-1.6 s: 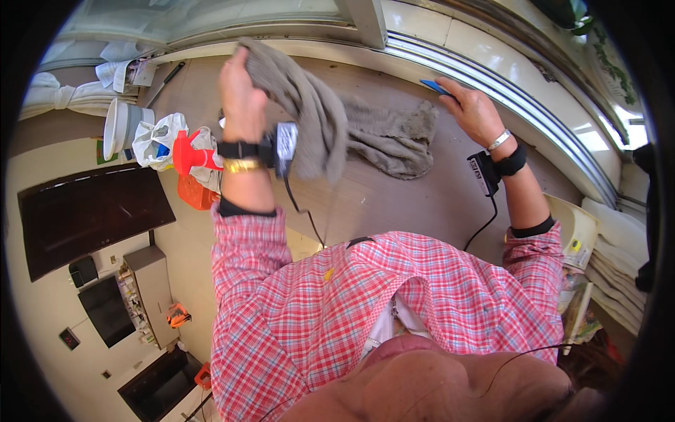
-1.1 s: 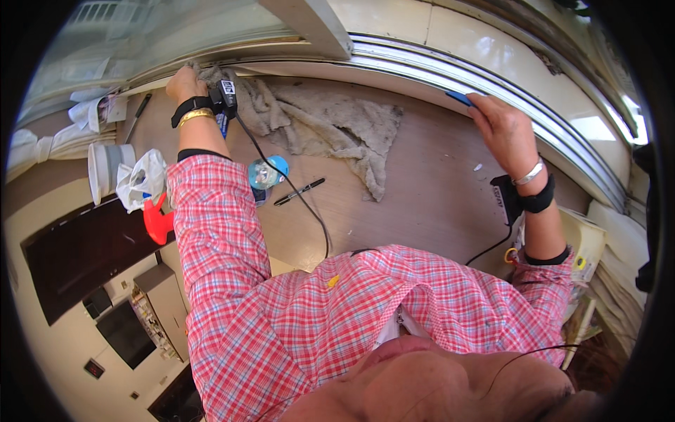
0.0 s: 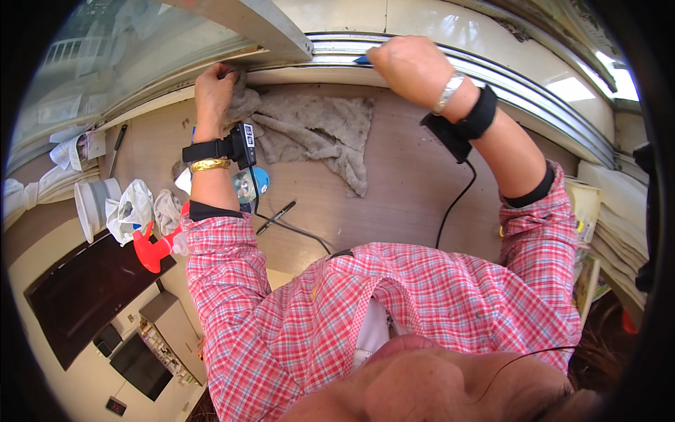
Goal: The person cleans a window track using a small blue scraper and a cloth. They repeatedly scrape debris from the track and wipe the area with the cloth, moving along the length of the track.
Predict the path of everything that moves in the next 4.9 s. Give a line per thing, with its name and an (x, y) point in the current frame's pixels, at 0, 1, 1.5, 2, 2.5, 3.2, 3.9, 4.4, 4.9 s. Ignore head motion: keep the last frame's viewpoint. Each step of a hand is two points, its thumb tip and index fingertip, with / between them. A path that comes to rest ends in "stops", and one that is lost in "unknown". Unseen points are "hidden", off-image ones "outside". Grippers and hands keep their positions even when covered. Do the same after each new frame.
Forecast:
small blue scraper: (364, 60) (471, 122) (517, 138) (545, 182) (611, 161) (616, 172) (615, 165) (536, 116) (569, 142)
grey cleaning cloth: (301, 127) (420, 166) (414, 149) (464, 176) (397, 171) (393, 141) stops
left hand: (233, 71)/(231, 69) (468, 108)/(455, 95) (548, 131)/(548, 129) (575, 88)/(562, 66) (419, 141)/(407, 128) (389, 167)/(391, 165) (390, 173)/(394, 170) (398, 170)/(403, 166) (400, 173)/(405, 161)
right hand: (384, 62)/(382, 64) (483, 149)/(491, 126) (518, 157)/(525, 137) (545, 205)/(557, 187) (614, 168)/(615, 168) (621, 178)/(622, 175) (613, 176)/(613, 178) (554, 138)/(553, 131) (575, 158)/(575, 151)

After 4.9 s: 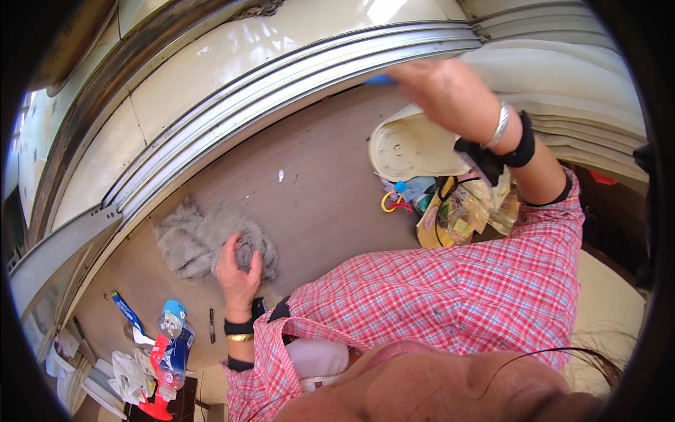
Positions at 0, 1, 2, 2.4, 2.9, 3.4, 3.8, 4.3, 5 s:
small blue scraper: (382, 80) (289, 335) (467, 48) (482, 52) (467, 53) (449, 55) hidden hidden hidden
grey cleaning cloth: (211, 241) (268, 391) (459, 87) (470, 76) (471, 75) (439, 92) (355, 171) (456, 68) (410, 67)
left hand: (248, 248)/(242, 237) (265, 375)/(258, 393) (442, 143)/(448, 99) (451, 115)/(460, 87) (453, 103)/(461, 81) (410, 133)/(430, 108) (357, 235)/(397, 199) (431, 104)/(453, 81) (373, 100)/(398, 74)
right hand: (403, 91)/(397, 84) (277, 328)/(256, 332) (480, 47)/(469, 37) (492, 50)/(483, 46) (486, 47)/(480, 46) (460, 58)/(451, 53) (366, 78)/(367, 76) (473, 44)/(467, 40) (448, 37)/(444, 35)

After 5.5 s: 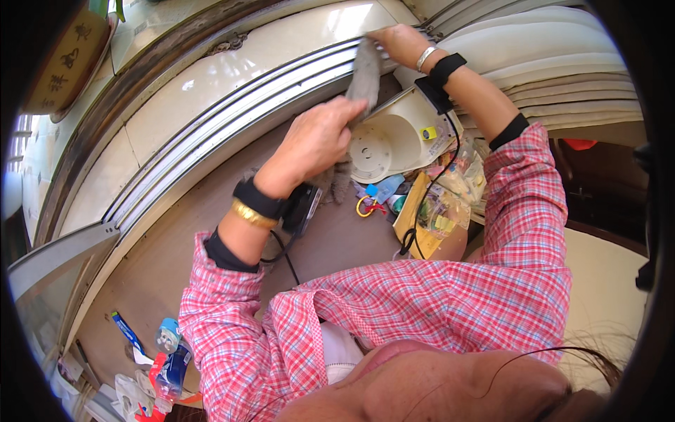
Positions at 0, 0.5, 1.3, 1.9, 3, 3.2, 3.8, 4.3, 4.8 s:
small blue scraper: hidden hidden hidden (382, 36) hidden hidden hidden hidden (417, 40)
grey cleaning cloth: (363, 90) (347, 98) (404, 50) (369, 88) (361, 93) (374, 83) (324, 128) (401, 76) (389, 81)
left hand: (342, 128)/(365, 106) (317, 138)/(342, 108) (378, 74)/(386, 58) (355, 125)/(378, 109) (330, 145)/(352, 119) (354, 116)/(370, 98) (305, 186)/(331, 157) (375, 112)/(393, 95) (360, 114)/(381, 97)
right hand: (381, 42)/(369, 37) (366, 54)/(368, 54) (424, 23)/(425, 25) (393, 38)/(383, 31) (385, 48)/(383, 47) (395, 40)/(395, 42) (360, 57)/(344, 52) (426, 41)/(424, 41) (421, 43)/(413, 36)

